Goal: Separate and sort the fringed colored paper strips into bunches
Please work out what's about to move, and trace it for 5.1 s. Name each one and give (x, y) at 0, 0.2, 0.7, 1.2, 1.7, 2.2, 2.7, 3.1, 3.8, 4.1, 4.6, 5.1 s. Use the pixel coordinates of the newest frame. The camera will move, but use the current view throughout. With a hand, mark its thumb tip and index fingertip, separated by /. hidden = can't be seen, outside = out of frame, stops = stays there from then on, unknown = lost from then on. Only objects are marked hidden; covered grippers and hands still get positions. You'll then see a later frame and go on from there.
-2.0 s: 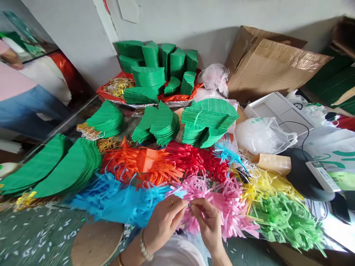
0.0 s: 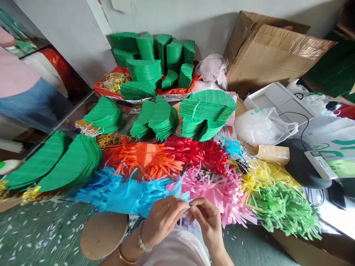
blue fringed paper bunch: (182, 208) (183, 211) (183, 215) (182, 220) (178, 217) (177, 214) (175, 208) (175, 209) (175, 200) (176, 202) (179, 201) (184, 198)
left hand: (183, 208)/(189, 209) (181, 212)/(189, 211) (183, 215)/(190, 215) (183, 219)/(188, 218) (185, 214)/(186, 217) (185, 210)/(184, 217) (182, 206)/(185, 207) (186, 206)/(186, 211) (184, 199)/(185, 201) (187, 200)/(187, 201) (188, 198)/(187, 201) (196, 199)/(196, 206)
right hand: (193, 207)/(190, 208) (193, 211)/(190, 211) (195, 217)/(193, 215) (197, 220)/(194, 220) (194, 215)/(190, 214) (193, 212)/(190, 212) (192, 207)/(189, 206) (191, 208)/(190, 208) (195, 201)/(189, 199) (197, 200)/(189, 198) (198, 201)/(191, 197) (199, 201)/(194, 199)

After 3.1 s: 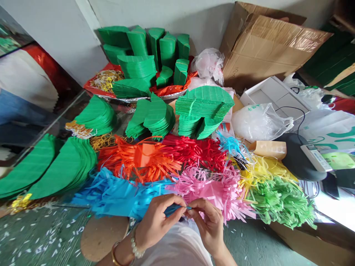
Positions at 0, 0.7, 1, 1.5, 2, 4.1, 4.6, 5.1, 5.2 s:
blue fringed paper bunch: (174, 210) (174, 201) (176, 203) (178, 201) (183, 197) hidden (205, 179) (229, 145) (229, 145)
left hand: (184, 208)/(185, 212) (183, 200)/(184, 202) (186, 201)/(185, 202) (187, 199)/(186, 202) (195, 199)/(195, 207) unknown
right hand: (190, 209)/(189, 209) (194, 202)/(187, 200) (195, 201)/(188, 199) (197, 201)/(190, 198) (198, 201)/(193, 200) unknown

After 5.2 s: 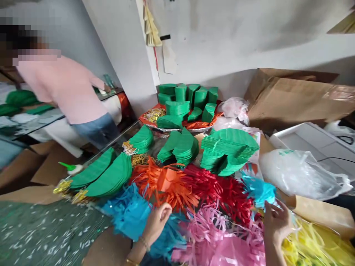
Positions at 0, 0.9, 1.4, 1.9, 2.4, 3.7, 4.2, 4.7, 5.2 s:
orange fringed paper bunch: hidden (162, 179) (162, 181) (166, 180) (167, 178) (168, 177) (172, 176) (169, 176) (167, 178)
right hand: (263, 200)/(269, 200) (165, 193)/(166, 182) (168, 193)/(167, 184) (167, 190)/(165, 191) (170, 185)/(168, 179) (174, 177)/(175, 178) (180, 171)/(178, 169) (172, 182)/(170, 175) (172, 183)/(168, 180)

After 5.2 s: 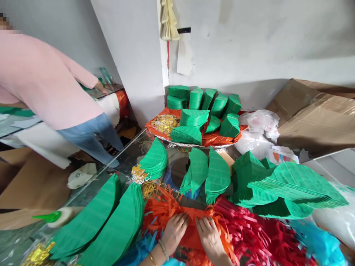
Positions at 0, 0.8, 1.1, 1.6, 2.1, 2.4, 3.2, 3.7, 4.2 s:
left hand: (181, 223)/(191, 219) (176, 213)/(184, 204) (186, 221)/(194, 216) (186, 215)/(193, 214) (182, 208)/(183, 208) (179, 208)/(183, 205) (189, 212)/(193, 214) (186, 210)/(187, 211) (182, 209)/(186, 209)
right hand: (202, 227)/(195, 220) (205, 213)/(201, 215) (209, 216)/(204, 212) (200, 221)/(195, 219) (203, 211)/(201, 216) (207, 212)/(204, 215) (200, 216)/(194, 215) (203, 213)/(199, 214) (206, 211)/(203, 214)

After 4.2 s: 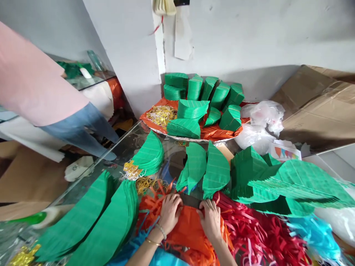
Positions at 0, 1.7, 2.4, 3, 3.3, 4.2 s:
orange fringed paper bunch: (190, 213) hidden hidden outside outside outside
left hand: (178, 205)/(182, 205) outside outside outside outside outside
right hand: (203, 208)/(200, 210) outside outside outside outside outside

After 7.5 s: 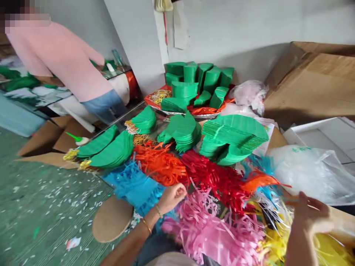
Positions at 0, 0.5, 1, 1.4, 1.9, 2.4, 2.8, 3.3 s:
left hand: (185, 193)/(186, 193) (151, 166)/(156, 167) (154, 161)/(160, 161) (153, 165)/(154, 151) (148, 159)/(152, 151) (134, 143)/(133, 138) (156, 170)/(164, 162) (155, 167)/(156, 169)
right hand: (302, 186)/(295, 186) (162, 173)/(159, 167) (161, 169)/(161, 164) (173, 164)/(185, 161) (175, 158)/(184, 150) (162, 169)/(165, 158) (168, 168)/(173, 157) (160, 173)/(159, 168)

